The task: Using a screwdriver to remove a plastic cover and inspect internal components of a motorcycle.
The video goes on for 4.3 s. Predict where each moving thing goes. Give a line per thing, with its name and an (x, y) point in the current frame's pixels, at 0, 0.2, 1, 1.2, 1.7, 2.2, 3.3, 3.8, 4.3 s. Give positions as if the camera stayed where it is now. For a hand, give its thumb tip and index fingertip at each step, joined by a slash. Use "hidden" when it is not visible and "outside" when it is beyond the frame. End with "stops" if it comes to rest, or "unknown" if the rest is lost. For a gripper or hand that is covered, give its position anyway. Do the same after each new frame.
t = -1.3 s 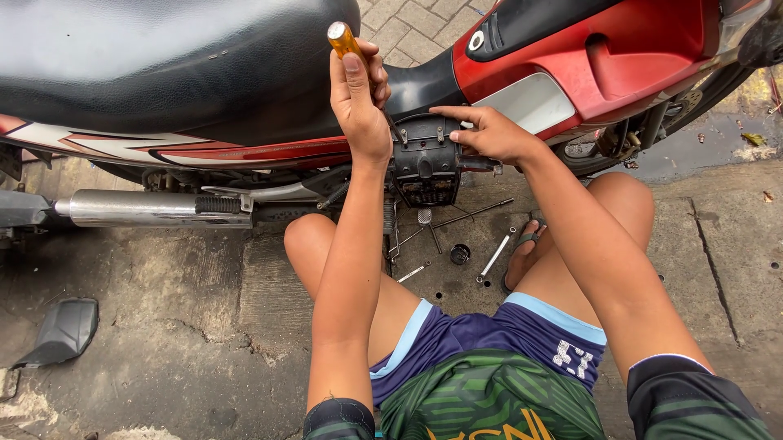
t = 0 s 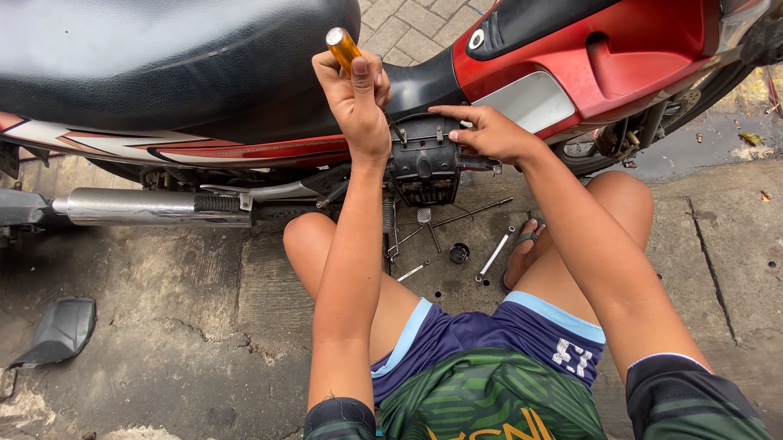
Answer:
orange-handled screwdriver: (349, 55) (367, 61) (393, 58) (394, 48) (361, 53) (366, 44) (364, 108) (372, 101) (478, 72)
black plastic cover: (426, 156) (426, 155) (429, 155) (429, 157) (429, 157) (426, 157) (439, 162) (438, 180) (439, 166)
left hand: (360, 60)/(354, 68) (357, 67)/(387, 63) (393, 68)/(419, 51) (385, 56)/(391, 42) (372, 59)/(365, 58) (353, 50)/(385, 43) (408, 116)/(419, 141) (437, 132)/(442, 140) (419, 160)/(406, 116)
right hand: (451, 135)/(428, 110) (452, 135)/(428, 109) (453, 134)/(432, 108) (450, 137)/(427, 112) (451, 136)/(428, 111) (450, 136)/(427, 110) (468, 133)/(450, 109) (367, 142)/(361, 87) (461, 81)/(464, 30)

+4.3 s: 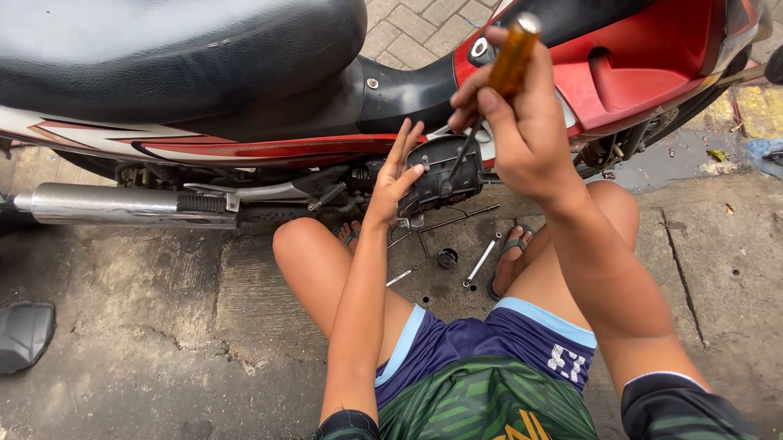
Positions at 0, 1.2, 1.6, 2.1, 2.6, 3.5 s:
orange-handled screwdriver: (503, 81) (505, 216) (496, 221) (479, 215) (477, 226) (529, 225)
black plastic cover: (442, 172) (463, 215) (462, 216) (462, 214) (467, 215) (483, 212)
left hand: (422, 166)/(409, 122) (433, 218)/(441, 223) (433, 218)/(443, 218) (432, 218)/(443, 217) (439, 220)/(444, 228) (461, 216)/(471, 211)
right hand: (485, 89)/(491, 38) (524, 222)/(571, 224) (513, 225)/(559, 230) (530, 241)/(540, 231) (549, 297)/(499, 258) (599, 249)/(557, 212)

